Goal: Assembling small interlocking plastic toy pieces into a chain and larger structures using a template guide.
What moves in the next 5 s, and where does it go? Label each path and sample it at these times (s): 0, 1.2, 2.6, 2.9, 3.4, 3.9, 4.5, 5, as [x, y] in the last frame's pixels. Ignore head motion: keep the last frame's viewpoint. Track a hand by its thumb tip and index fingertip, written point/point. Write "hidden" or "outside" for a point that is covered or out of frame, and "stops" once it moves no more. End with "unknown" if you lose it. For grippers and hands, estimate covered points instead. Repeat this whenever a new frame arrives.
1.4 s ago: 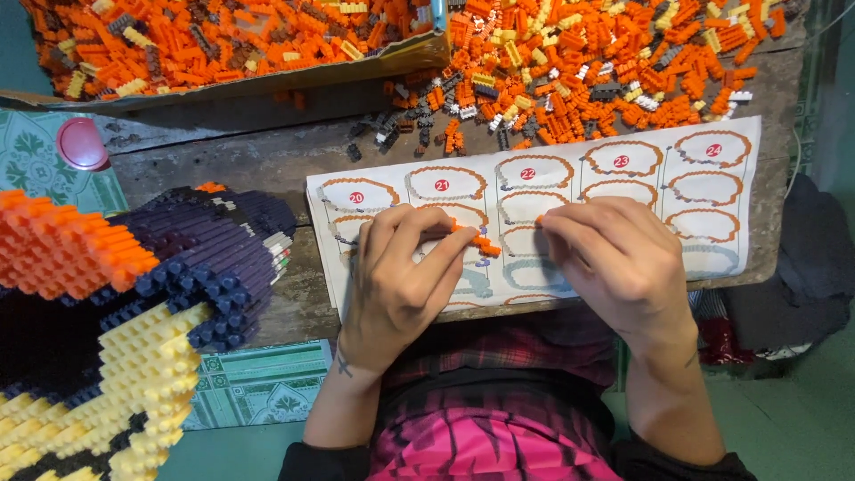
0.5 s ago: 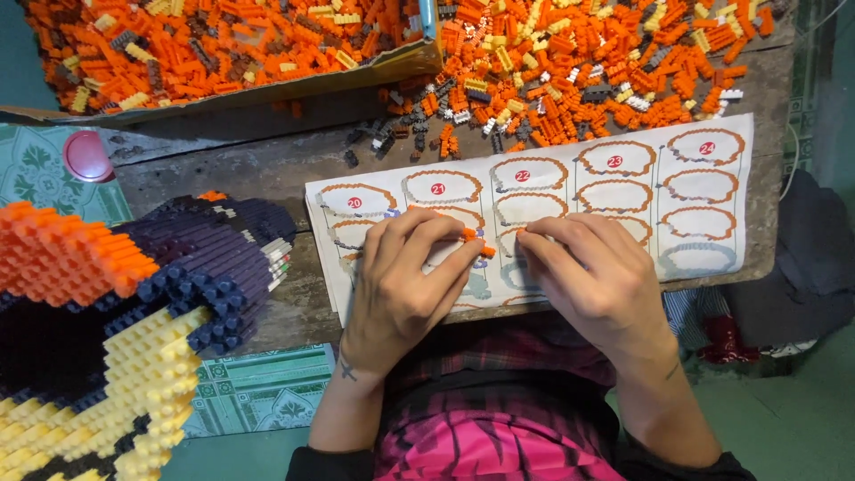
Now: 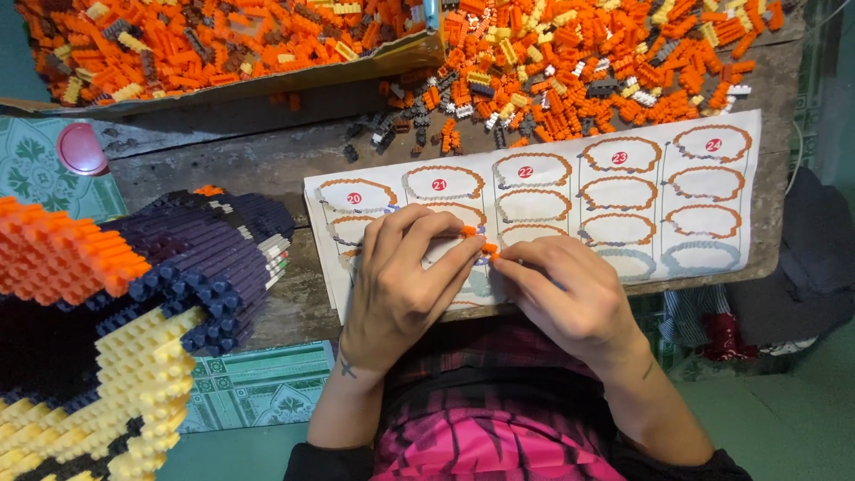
right hand: [506, 277]/[502, 262] [503, 274]/[500, 261] [502, 289]/[486, 265] [501, 281]/[484, 255] [548, 192]/[533, 177] [590, 64]/[576, 27] [583, 47]/[583, 36] [603, 173]/[602, 158]

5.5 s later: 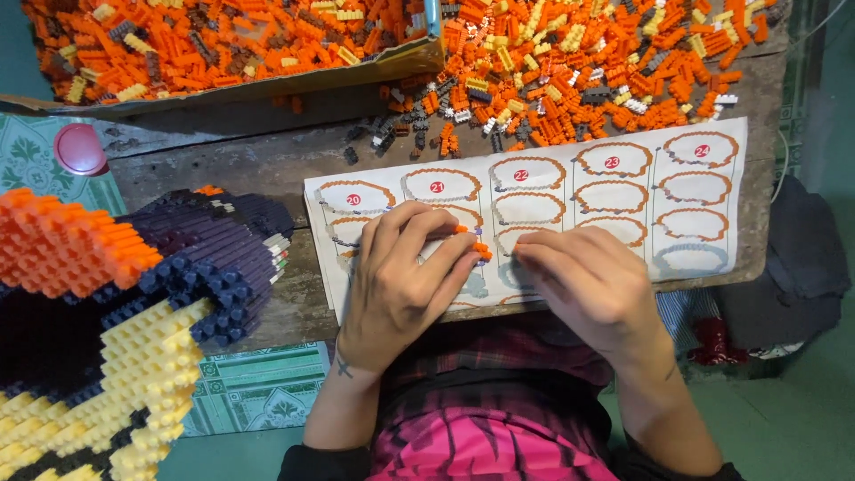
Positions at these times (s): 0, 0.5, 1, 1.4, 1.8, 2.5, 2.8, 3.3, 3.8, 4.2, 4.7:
tiny orange brick: hidden [508, 256] [491, 261] [489, 262] hidden hidden hidden hidden hidden hidden hidden
left hand: [475, 256]/[472, 235] [475, 256]/[472, 236] [475, 254]/[472, 237] [476, 255]/[470, 239] [474, 257]/[472, 237] [474, 255]/[470, 234] [470, 254]/[469, 234] [463, 255]/[469, 228] [424, 228]/[431, 210] [418, 228]/[414, 193] [445, 153]/[438, 135]
right hand: [527, 261]/[526, 248] [522, 278]/[516, 258] [506, 285]/[500, 270] [506, 283]/[498, 266] [505, 288]/[496, 262] [507, 285]/[493, 259] [510, 288]/[493, 258] [505, 287]/[488, 262] [502, 294]/[485, 268] [497, 296]/[482, 268] [487, 295]/[481, 275]

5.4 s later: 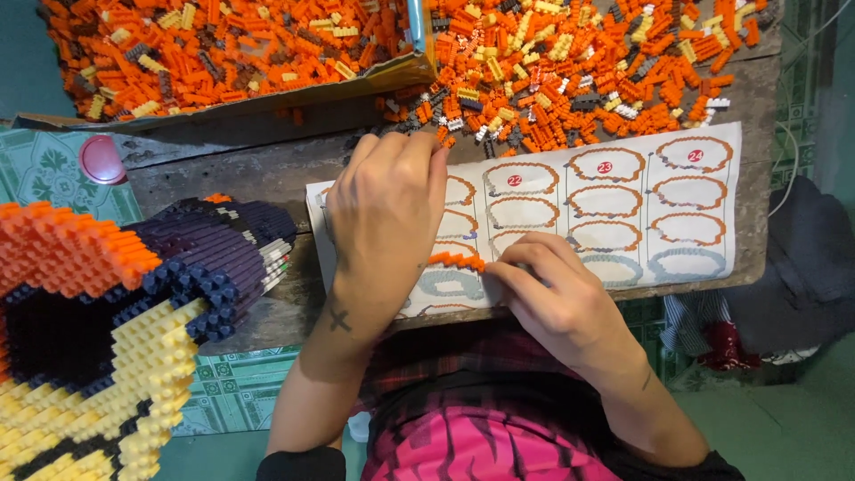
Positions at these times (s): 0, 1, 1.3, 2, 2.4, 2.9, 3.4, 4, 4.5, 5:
orange brick chain: [449, 259] [473, 248] [473, 248] [487, 252] [494, 254] [498, 256] [497, 254] [472, 265] [461, 245] [425, 216]
small orange brick: [442, 139] [492, 255] [507, 288] [518, 257] hidden hidden hidden hidden hidden hidden
left hand: [436, 153]/[428, 147] [477, 279]/[481, 268] [497, 306]/[497, 294] [482, 254]/[487, 251] [493, 263]/[492, 258] [493, 264]/[493, 262] [492, 263]/[492, 260] [473, 283]/[483, 250] [461, 261]/[475, 241] [478, 276]/[477, 251]
right hand: [500, 293]/[485, 267] [503, 284]/[510, 271] [509, 298]/[518, 286] [529, 251]/[518, 257] [533, 244]/[523, 249] [514, 249]/[508, 258] [516, 249]/[508, 257] [510, 277]/[510, 268] [499, 284]/[489, 266] [512, 273]/[506, 251]

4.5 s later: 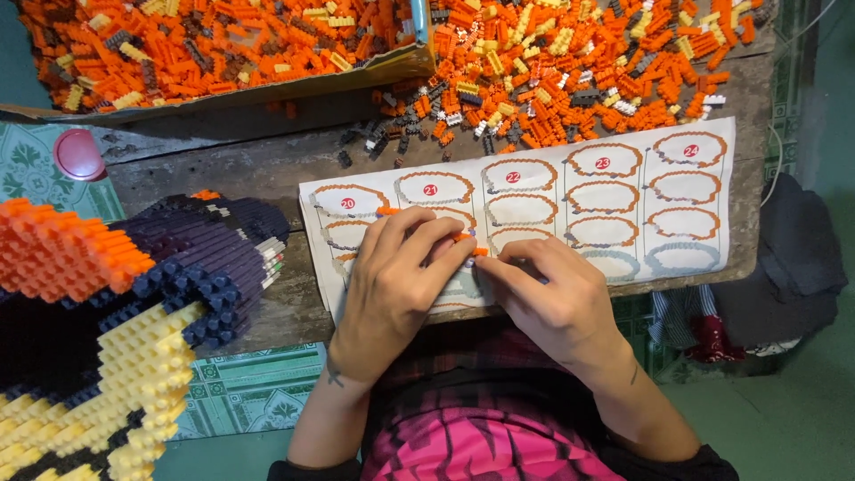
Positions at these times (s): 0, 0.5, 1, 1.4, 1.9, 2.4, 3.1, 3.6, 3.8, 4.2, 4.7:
orange brick chain: [457, 238] [420, 209] [409, 215] [403, 217] [401, 215] [422, 219] [438, 229] stops
left hand: [457, 254]/[471, 234] [474, 269]/[473, 244] [465, 277]/[468, 256] [461, 277]/[465, 256] [466, 273]/[466, 253] [467, 270]/[470, 250] [463, 269]/[470, 247] [458, 269]/[467, 249] [455, 267]/[461, 250] [459, 267]/[463, 249] [467, 267]/[466, 246]
right hand: [494, 277]/[484, 259] [507, 265]/[501, 244] [531, 231]/[525, 202] [540, 226]/[536, 200] [549, 140]/[538, 132] [526, 243]/[529, 231] [516, 251]/[510, 241] [510, 256]/[505, 242] [511, 260]/[507, 246] stops

